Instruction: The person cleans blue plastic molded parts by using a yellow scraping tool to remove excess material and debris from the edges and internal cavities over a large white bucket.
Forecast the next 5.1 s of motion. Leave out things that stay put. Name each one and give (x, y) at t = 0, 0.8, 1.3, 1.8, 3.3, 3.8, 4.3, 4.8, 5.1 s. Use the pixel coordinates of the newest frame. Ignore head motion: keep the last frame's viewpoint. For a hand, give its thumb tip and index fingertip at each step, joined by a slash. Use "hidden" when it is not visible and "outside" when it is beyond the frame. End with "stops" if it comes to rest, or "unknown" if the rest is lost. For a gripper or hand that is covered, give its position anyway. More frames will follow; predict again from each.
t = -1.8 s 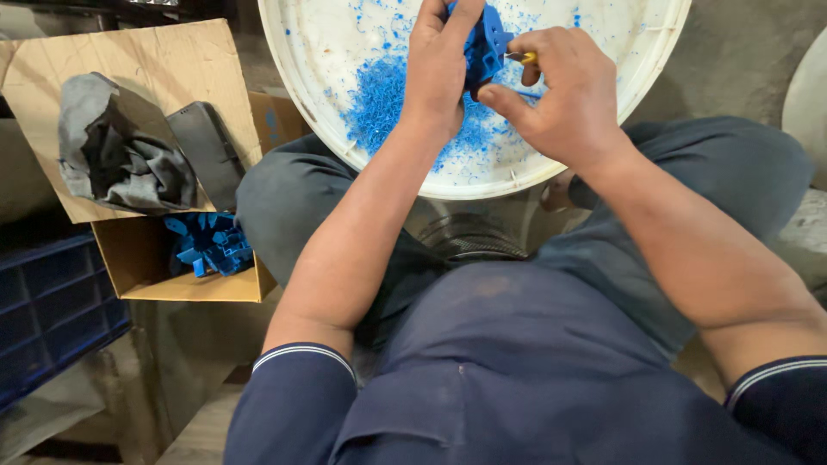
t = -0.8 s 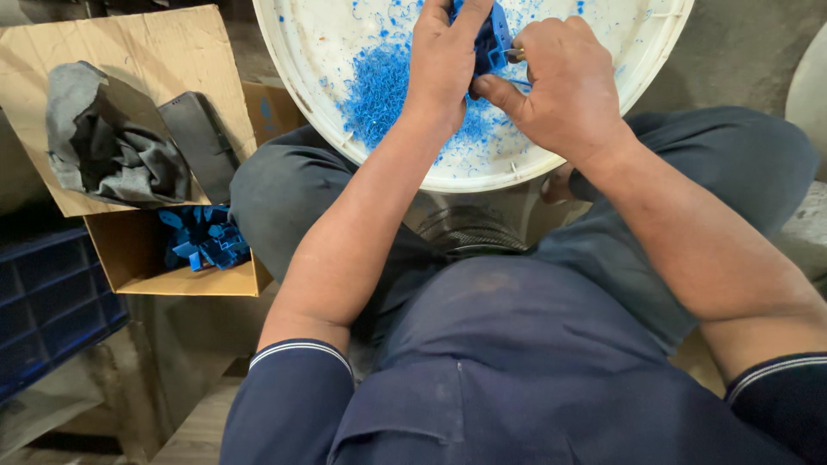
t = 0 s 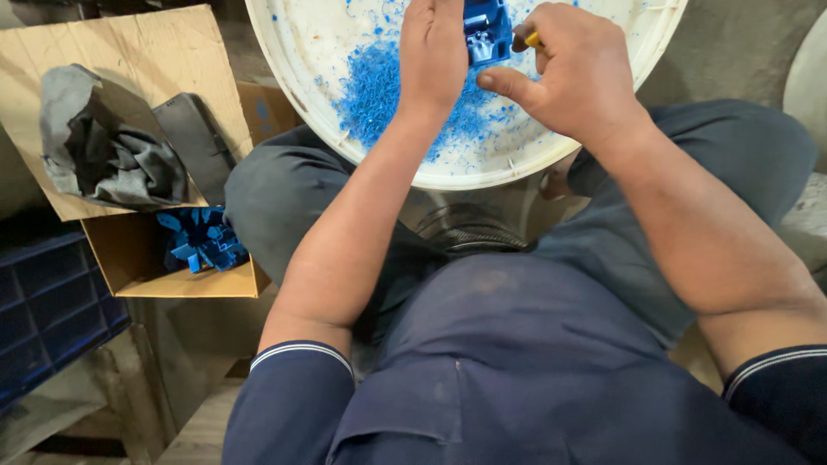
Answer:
blue plastic molded part: (486, 31) (485, 29) (496, 12) (496, 33) (494, 42) (490, 26) (498, 28) (504, 27) (505, 28)
yellow scraping tool: (531, 40) (515, 70) (541, 18) (545, 23) (525, 55) (532, 41) (554, 13) stops
left hand: outside/(468, 10) outside/(455, 7) outside outside outside outside outside outside outside/(502, 3)
right hand: (489, 88)/(533, 52) (480, 76)/(529, 80) (505, 32)/(526, 36) (492, 75)/(531, 24) (475, 95)/(542, 72) (490, 62)/(540, 64) (500, 59)/(545, 24) stops

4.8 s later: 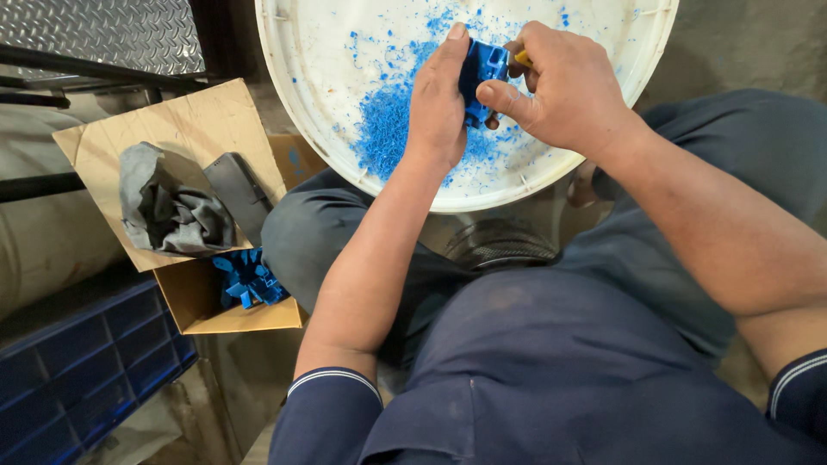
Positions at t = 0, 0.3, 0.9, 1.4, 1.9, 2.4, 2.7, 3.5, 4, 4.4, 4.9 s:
yellow scraping tool: (522, 57) (522, 58) (522, 61) (518, 65) (516, 86) (510, 71) (512, 71) (515, 67) (515, 77) (515, 85) (520, 62)
left hand: (455, 35)/(476, 53) (458, 33)/(480, 55) (459, 34)/(480, 58) (462, 39)/(479, 58) (449, 34)/(464, 65) (446, 38)/(466, 61) (448, 39)/(472, 46) (468, 61)/(456, 52) (474, 66)/(463, 53) (473, 58)/(460, 52) (463, 36)/(469, 56)
right hand: (478, 103)/(526, 67) (479, 102)/(524, 67) (476, 105)/(526, 70) (475, 115)/(525, 76) (481, 99)/(527, 99) (479, 106)/(519, 75) (477, 108)/(520, 79) (478, 104)/(517, 79) (475, 102)/(530, 98) (479, 98)/(532, 103) (481, 136)/(514, 70)

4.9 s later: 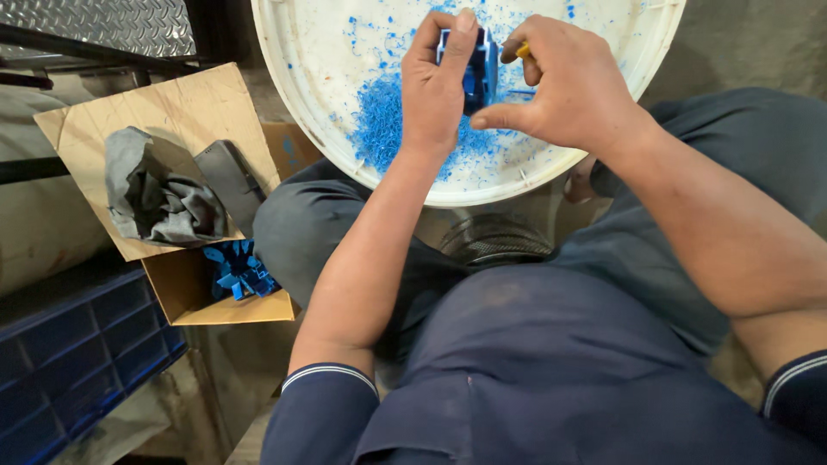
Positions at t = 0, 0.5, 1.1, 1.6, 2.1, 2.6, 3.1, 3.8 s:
blue plastic molded part: (476, 70) (480, 75) (480, 76) (476, 73) (480, 69) (476, 69) (475, 65) (462, 46)
yellow scraping tool: (522, 50) (514, 60) (507, 68) (507, 64) (505, 84) (503, 70) (502, 75) (521, 61)
left hand: (464, 23)/(470, 44) (476, 28)/(477, 53) (476, 28)/(476, 50) (471, 23)/(473, 50) (473, 24)/(478, 43) (468, 23)/(477, 28) (464, 21)/(476, 27) (425, 13)/(433, 19)
right hand: (482, 127)/(515, 59) (476, 142)/(513, 65) (470, 136)/(517, 80) (469, 140)/(510, 70) (470, 131)/(518, 91) (469, 132)/(513, 80) (471, 129)/(511, 84) (474, 99)/(527, 83)

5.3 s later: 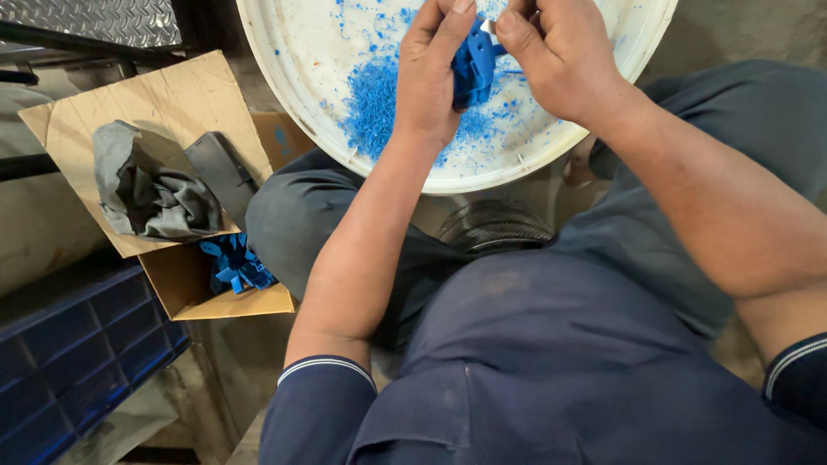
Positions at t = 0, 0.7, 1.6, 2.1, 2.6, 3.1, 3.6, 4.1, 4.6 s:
blue plastic molded part: (474, 67) (462, 48) (469, 46) (472, 46) (474, 48) (475, 50) (475, 56) (478, 64) (474, 62)
yellow scraping tool: (492, 27) (516, 43) (504, 48) (505, 49) (507, 48) (503, 52) (510, 56) (499, 74) (491, 73)
left hand: (463, 6)/(470, 13) outside/(449, 12) outside/(455, 6) (446, 2)/(457, 13) (446, 0)/(457, 15) (450, 1)/(459, 17) (450, 4)/(459, 23) (463, 19)/(466, 43) (459, 11)/(465, 24)
right hand: (505, 21)/(516, 33) (478, 85)/(505, 40) (471, 94)/(509, 56) (473, 92)/(508, 53) (475, 90)/(513, 55) (474, 91)/(512, 59) (477, 105)/(511, 60) (484, 115)/(520, 78) (464, 121)/(508, 79)

